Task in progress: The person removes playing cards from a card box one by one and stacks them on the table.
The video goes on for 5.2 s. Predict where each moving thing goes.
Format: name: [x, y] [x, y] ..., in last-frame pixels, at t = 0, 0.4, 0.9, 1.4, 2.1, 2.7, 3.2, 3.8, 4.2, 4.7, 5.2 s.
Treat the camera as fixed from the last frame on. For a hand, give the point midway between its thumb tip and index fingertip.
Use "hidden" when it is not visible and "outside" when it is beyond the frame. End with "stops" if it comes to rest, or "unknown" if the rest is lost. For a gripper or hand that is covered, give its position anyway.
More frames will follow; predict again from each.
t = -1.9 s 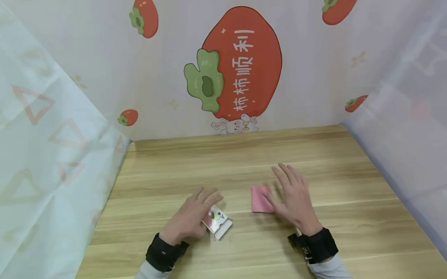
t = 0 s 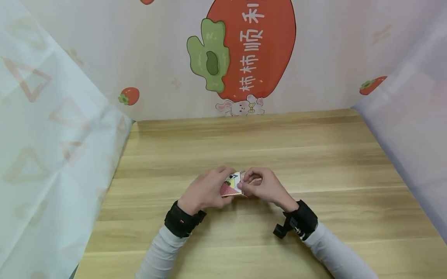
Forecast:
playing card box: [231, 184] [232, 184] [232, 181] [226, 176] [228, 178] [229, 180] [234, 185] [235, 186] [232, 184] [228, 179] [227, 179]
pink-backed playing card: hidden hidden [247, 179] [260, 169] [265, 181] [267, 187] stops
pink-backed playing card: hidden hidden hidden hidden hidden hidden hidden hidden [248, 184] [254, 172] [265, 171]
left hand: [231, 186] [233, 187] [232, 184] [226, 179] [227, 180] [228, 182] [235, 189] [235, 190] [233, 188] [230, 183] [228, 181]
right hand: [238, 185] [240, 184] [245, 179] [265, 161] [265, 172] [263, 169] [242, 183] [243, 186] [245, 185] [261, 169] [270, 163]

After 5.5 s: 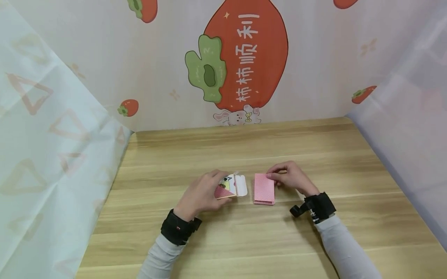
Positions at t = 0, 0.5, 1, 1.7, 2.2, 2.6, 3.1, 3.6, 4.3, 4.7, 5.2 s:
pink-backed playing card: [264, 188] [263, 190] [263, 191] [265, 197] [265, 197] [265, 197] [265, 197] [265, 197] hidden hidden hidden
pink-backed playing card: hidden hidden hidden hidden hidden hidden [247, 187] [256, 177] [266, 187] [265, 191] [266, 197]
left hand: [227, 188] [227, 188] [226, 189] [230, 192] [234, 195] [233, 195] [228, 191] stops
right hand: [265, 177] [263, 179] [263, 181] [250, 180] [240, 191] [240, 192] [247, 187] [262, 172] [265, 178] stops

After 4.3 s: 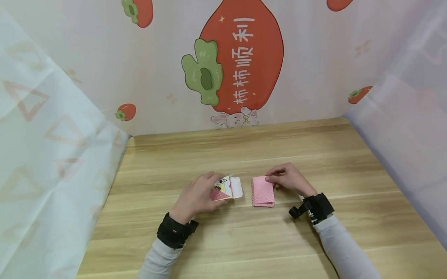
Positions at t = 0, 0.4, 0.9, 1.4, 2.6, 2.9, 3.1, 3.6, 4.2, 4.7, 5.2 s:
playing card box: [222, 188] [222, 188] [223, 190] [228, 193] [230, 195] [228, 194] [225, 192] stops
pink-backed playing card: [263, 189] [263, 192] [264, 199] [264, 199] [264, 199] [264, 199] [264, 199] [264, 199] hidden hidden hidden
pink-backed playing card: hidden hidden hidden hidden [246, 196] [247, 195] [248, 191] [257, 181] [263, 190] [263, 193] [264, 200]
left hand: [222, 191] [222, 190] [223, 192] [228, 196] [232, 198] [229, 196] [226, 194] [222, 191] stops
right hand: [263, 180] [262, 183] [261, 181] [246, 186] [242, 193] [246, 192] [251, 188] [264, 175] [262, 179] stops

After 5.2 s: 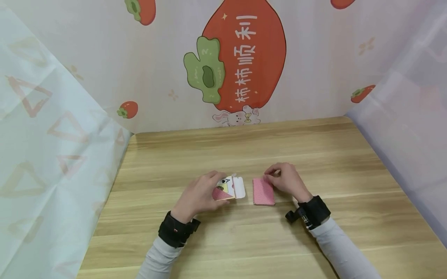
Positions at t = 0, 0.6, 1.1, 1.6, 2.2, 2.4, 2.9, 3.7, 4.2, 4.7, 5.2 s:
playing card box: [225, 188] [230, 193] [234, 195] [235, 196] [230, 192] [227, 190] [224, 187] [225, 188] [226, 189] stops
pink-backed playing card: hidden hidden hidden hidden [247, 191] [248, 187] [255, 178] [264, 189] [264, 191] [265, 192] [266, 197]
left hand: [224, 190] [231, 195] [235, 198] [236, 199] [231, 195] [227, 193] [225, 191] [225, 191] [225, 191] [226, 191] [228, 194]
right hand: [262, 178] [246, 185] [243, 193] [243, 194] [248, 190] [254, 184] [263, 173] [264, 180] [265, 181] [264, 182] [256, 180]

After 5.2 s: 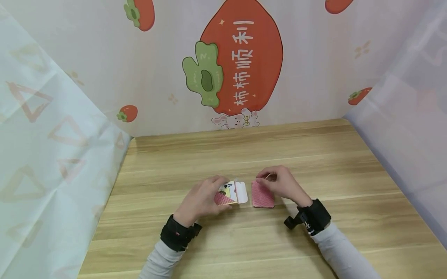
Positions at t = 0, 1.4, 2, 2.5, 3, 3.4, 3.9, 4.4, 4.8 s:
pink-backed playing card: hidden [246, 196] [243, 195] [245, 186] [260, 184] [262, 191] [262, 193] [263, 202] [263, 202]
right hand: [254, 182] [242, 193] [244, 196] [255, 183] [263, 175] [264, 180] [263, 183] [256, 181] [244, 192]

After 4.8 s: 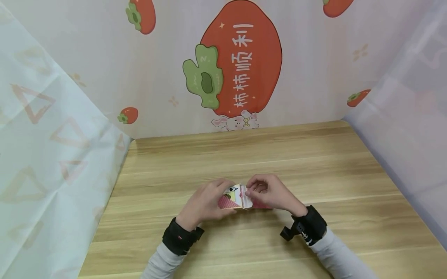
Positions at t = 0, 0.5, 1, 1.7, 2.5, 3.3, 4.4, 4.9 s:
playing card box: [231, 197] [233, 199] [234, 199] [224, 193] [222, 192] [223, 192] [229, 198] [233, 199]
pink-backed playing card: hidden hidden hidden [246, 190] [262, 189] [263, 194] [263, 201] hidden
left hand: [232, 200] [235, 202] [235, 202] [225, 196] [222, 194] [223, 195] [230, 199] [235, 202]
right hand: [244, 193] [242, 196] [242, 197] [251, 186] [263, 180] [262, 185] [249, 188] [243, 197]

